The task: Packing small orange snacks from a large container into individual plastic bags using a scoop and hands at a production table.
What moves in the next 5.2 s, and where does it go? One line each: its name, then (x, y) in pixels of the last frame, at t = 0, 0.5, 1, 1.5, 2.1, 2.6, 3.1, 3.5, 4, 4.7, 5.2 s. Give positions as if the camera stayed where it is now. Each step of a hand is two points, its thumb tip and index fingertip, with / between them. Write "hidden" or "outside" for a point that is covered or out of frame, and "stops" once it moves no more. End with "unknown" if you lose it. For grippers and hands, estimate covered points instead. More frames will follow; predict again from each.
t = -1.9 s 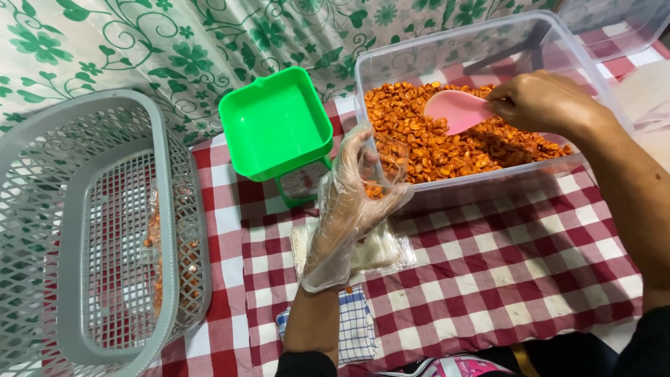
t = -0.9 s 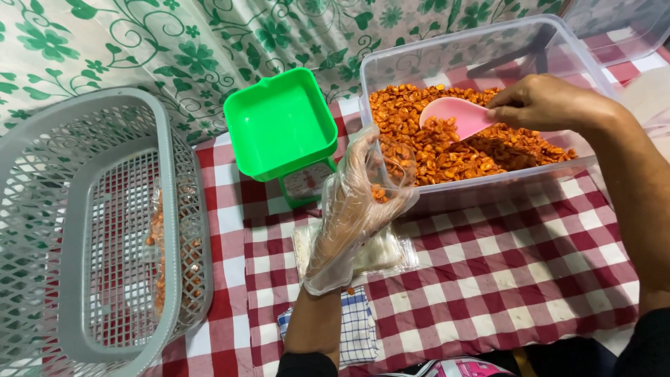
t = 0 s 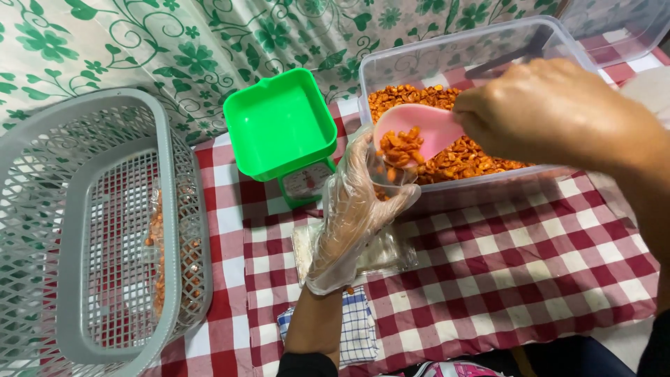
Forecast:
pink plastic scoop: (450, 126) (445, 144) (486, 108) (475, 131) (515, 123) (537, 131) (548, 139) stops
clear zip bag of orange snacks: (386, 185) (380, 185) (368, 182) (353, 209) (363, 193) (368, 187) (364, 180) (361, 173) (386, 167) (383, 189) (385, 186)
left hand: (412, 186)/(377, 130) (416, 184)/(375, 131) (395, 183)/(361, 125) (327, 199)/(338, 122) (375, 201)/(354, 123) (390, 200)/(365, 125) (391, 181)/(337, 115) (369, 195)/(302, 114) (395, 205)/(361, 126) (398, 201)/(388, 156) (398, 191)/(388, 156)
right hand: (474, 111)/(511, 131) (457, 134)/(477, 153) (514, 115)/(502, 106) (508, 138)/(481, 132) (527, 115)/(533, 128) (544, 141)/(554, 134) (410, 224)/(397, 154) (381, 209)/(371, 138) (390, 199)/(382, 128) (405, 178)/(392, 154) (400, 198)/(389, 161)

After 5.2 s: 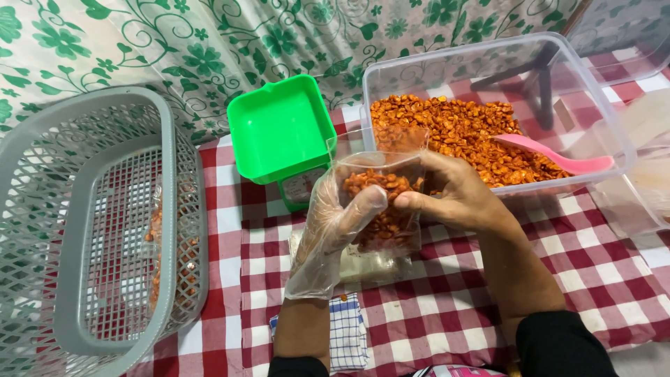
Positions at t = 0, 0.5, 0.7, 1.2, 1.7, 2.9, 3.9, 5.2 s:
clear zip bag of orange snacks: (381, 193) (352, 197) (304, 185) (269, 150) (279, 151) (249, 137) (472, 95) (478, 93)
left hand: (392, 198)/(385, 163) (356, 216)/(338, 168) (291, 200)/(256, 174) (252, 164)/(242, 156) (265, 182)/(248, 160) (229, 166)/(230, 147) (331, 194)/(267, 141) (308, 196)/(256, 148)
right hand: (396, 205)/(386, 168) (367, 198)/(356, 170) (321, 187)/(305, 162) (281, 151)/(281, 144) (335, 168)/(303, 146) (268, 120)/(262, 119) (471, 121)/(499, 82) (500, 110)/(510, 79)

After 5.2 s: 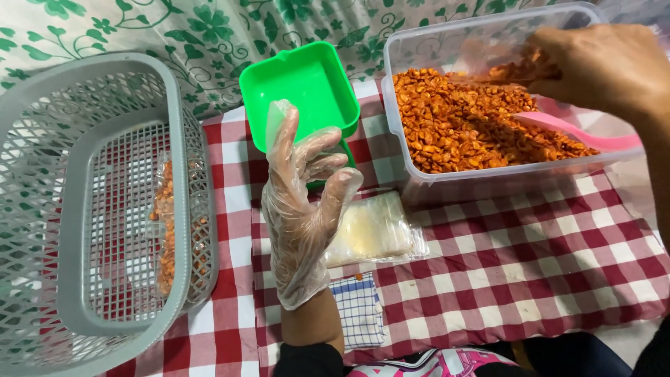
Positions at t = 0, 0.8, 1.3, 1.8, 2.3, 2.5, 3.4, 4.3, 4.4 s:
clear zip bag of orange snacks: (508, 66) (354, 106) (332, 110) (294, 88) (309, 124) (311, 123) (311, 122) (368, 143) (363, 175)
left hand: (348, 169)/(291, 116) (358, 160)/(310, 103) (324, 152)/(275, 113) (267, 156)/(212, 116) (265, 160)/(221, 121) (270, 158)/(226, 122) (264, 170)/(252, 120) (329, 201)/(268, 113) (370, 205)/(314, 114)
right hand: (530, 85)/(543, 52) (372, 131)/(355, 98) (350, 126)/(336, 101) (304, 100)/(293, 76) (344, 141)/(312, 96) (355, 140)/(326, 95) (342, 140)/(311, 108) (391, 105)/(383, 99) (385, 142)/(377, 138)

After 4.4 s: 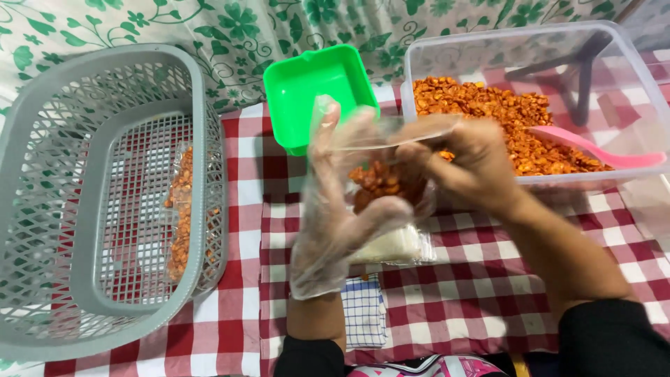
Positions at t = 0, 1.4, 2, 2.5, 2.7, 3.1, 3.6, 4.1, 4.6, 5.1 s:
clear zip bag of orange snacks: (387, 173) (422, 184) (429, 192) (425, 199) (441, 179) (416, 143) (384, 192) (398, 149) (410, 149) (406, 147)
left hand: (395, 200)/(344, 111) (409, 150)/(414, 157) (424, 161)/(422, 160) (430, 164)/(426, 164) (446, 184)/(432, 142) (378, 177)/(325, 107) (386, 212)/(366, 152) (407, 164)/(362, 109) (416, 177)/(373, 117) (416, 172)/(376, 119)
right hand: (408, 143)/(401, 139) (453, 152)/(452, 156) (443, 160)/(442, 166) (437, 169)/(437, 168) (458, 145)/(460, 148) (466, 142)/(490, 97) (435, 192)/(443, 116) (409, 181)/(391, 150) (414, 176)/(410, 155) (416, 167)/(412, 120)

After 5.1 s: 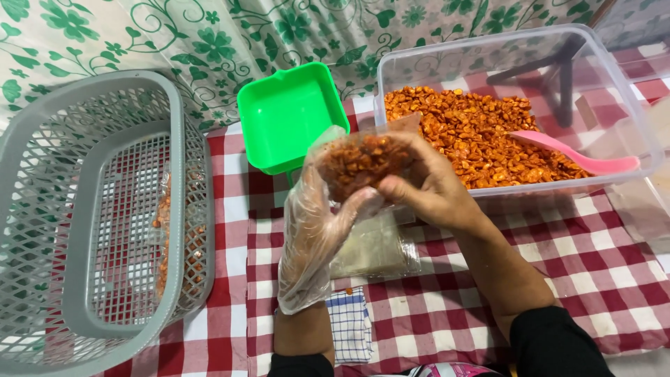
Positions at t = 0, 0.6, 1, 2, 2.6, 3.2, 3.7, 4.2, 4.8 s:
clear zip bag of orange snacks: (366, 164) (372, 160) (373, 157) (377, 201) (376, 151) (376, 136) (246, 127) (92, 223) (120, 260)
left hand: (376, 189)/(335, 138) (379, 196)/(337, 131) (374, 187)/(334, 128) (326, 190)/(360, 168) (388, 193)/(375, 161) (374, 177)/(359, 152) (190, 210)/(174, 179) (41, 275)/(66, 223) (83, 252)/(54, 214)
right hand: (379, 183)/(373, 136) (386, 180)/(388, 140) (390, 182)/(385, 135) (395, 191)/(391, 169) (407, 168)/(397, 152) (391, 161)/(390, 145) (226, 183)/(229, 171) (81, 225)/(98, 167) (98, 249)/(95, 212)

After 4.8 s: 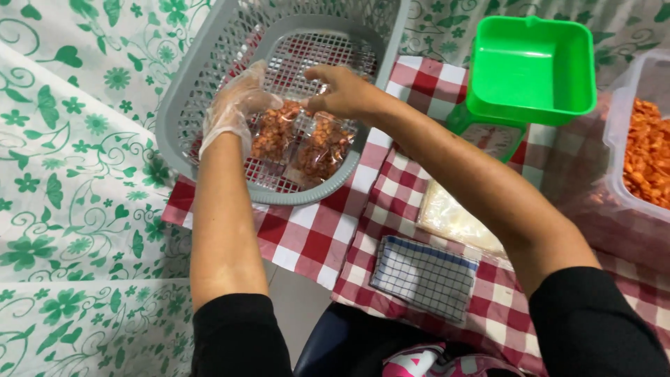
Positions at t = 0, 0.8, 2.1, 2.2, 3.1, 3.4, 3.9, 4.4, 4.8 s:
empty clear zip bag: hidden (493, 227) (505, 225) (510, 225) (642, 223) outside outside outside (644, 189)
left hand: (274, 106)/(261, 63) (476, 246)/(507, 190) (496, 267)/(522, 185) (512, 271)/(535, 184) (649, 289)/outside outside outside outside outside
right hand: (304, 108)/(305, 76) (498, 264)/(492, 207) (517, 270)/(516, 205) (519, 270)/(519, 204) outside outside outside outside outside

